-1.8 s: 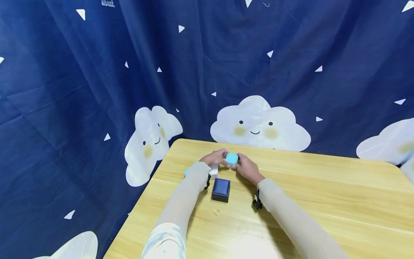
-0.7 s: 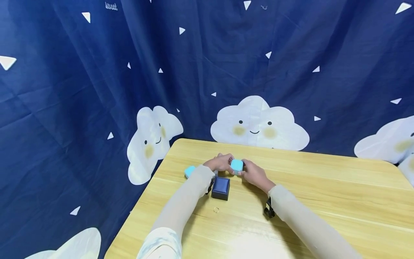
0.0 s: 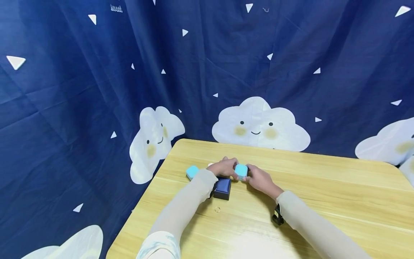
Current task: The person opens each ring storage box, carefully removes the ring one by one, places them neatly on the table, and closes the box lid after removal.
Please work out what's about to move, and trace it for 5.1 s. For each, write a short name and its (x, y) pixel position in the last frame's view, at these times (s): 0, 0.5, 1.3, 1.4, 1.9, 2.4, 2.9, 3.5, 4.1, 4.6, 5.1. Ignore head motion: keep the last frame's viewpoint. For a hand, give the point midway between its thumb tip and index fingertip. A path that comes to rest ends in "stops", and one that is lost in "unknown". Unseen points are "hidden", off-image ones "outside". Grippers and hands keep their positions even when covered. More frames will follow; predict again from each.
turquoise ring box: (241, 172) (244, 175) (251, 182) (251, 182) (254, 187) (257, 190) stops
left hand: (238, 174) (242, 176) (247, 184) (248, 185) (250, 190) (252, 194) (259, 193) (253, 191) stops
right hand: (242, 175) (246, 176) (253, 183) (254, 184) (258, 188) stops

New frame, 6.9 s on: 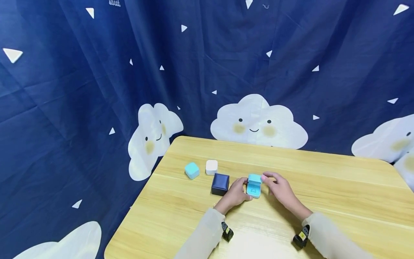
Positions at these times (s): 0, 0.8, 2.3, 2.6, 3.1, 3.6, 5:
thin silver ring: (254, 191) (254, 191) (253, 191) (253, 191) (254, 189) (256, 191) (252, 212)
right hand: (262, 176) (255, 191) (256, 192) (255, 191) (255, 190) (257, 192) (253, 212)

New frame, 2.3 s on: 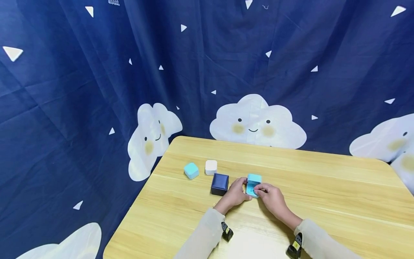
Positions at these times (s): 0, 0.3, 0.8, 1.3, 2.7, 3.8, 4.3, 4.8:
thin silver ring: (253, 191) (253, 191) (254, 189) (256, 191) (251, 212) stops
right hand: (255, 191) (255, 191) (255, 190) (256, 191) (253, 211) (255, 199) (261, 174) (256, 176)

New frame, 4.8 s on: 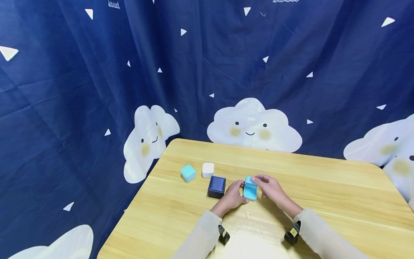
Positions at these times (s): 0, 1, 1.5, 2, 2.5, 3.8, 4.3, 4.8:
left hand: (247, 193) (248, 193) (247, 193) (247, 194) (247, 194) (248, 179) (228, 167) (210, 163)
right hand: (253, 178) (251, 182) (251, 183) (251, 188) (250, 191) (251, 173) (238, 166) (223, 163)

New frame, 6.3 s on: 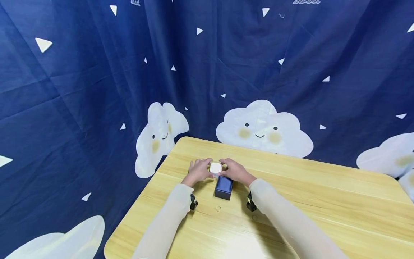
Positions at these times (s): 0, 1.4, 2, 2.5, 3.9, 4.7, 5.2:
white ring box: (215, 169) (227, 171) (237, 171) (247, 174) (278, 181) (292, 190) (297, 198)
left hand: (213, 169) (224, 171) (233, 172) (244, 174) (274, 182) (287, 193) (292, 201)
right hand: (217, 168) (227, 173) (237, 173) (247, 174) (277, 182) (292, 191) (298, 199)

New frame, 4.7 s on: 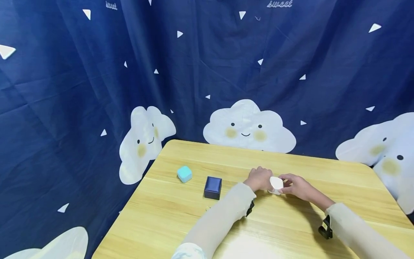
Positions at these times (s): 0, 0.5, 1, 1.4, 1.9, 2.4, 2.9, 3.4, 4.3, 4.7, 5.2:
white ring box: (276, 185) (281, 192) (283, 195) (283, 196) (283, 195) (282, 195) (282, 195) (282, 193) stops
left hand: (272, 188) (277, 195) (280, 200) (283, 197) (279, 198) stops
right hand: (277, 186) (283, 193) (284, 197) (286, 194) (286, 195) (286, 195) (287, 192) (288, 187) (291, 191) (285, 194) (283, 196)

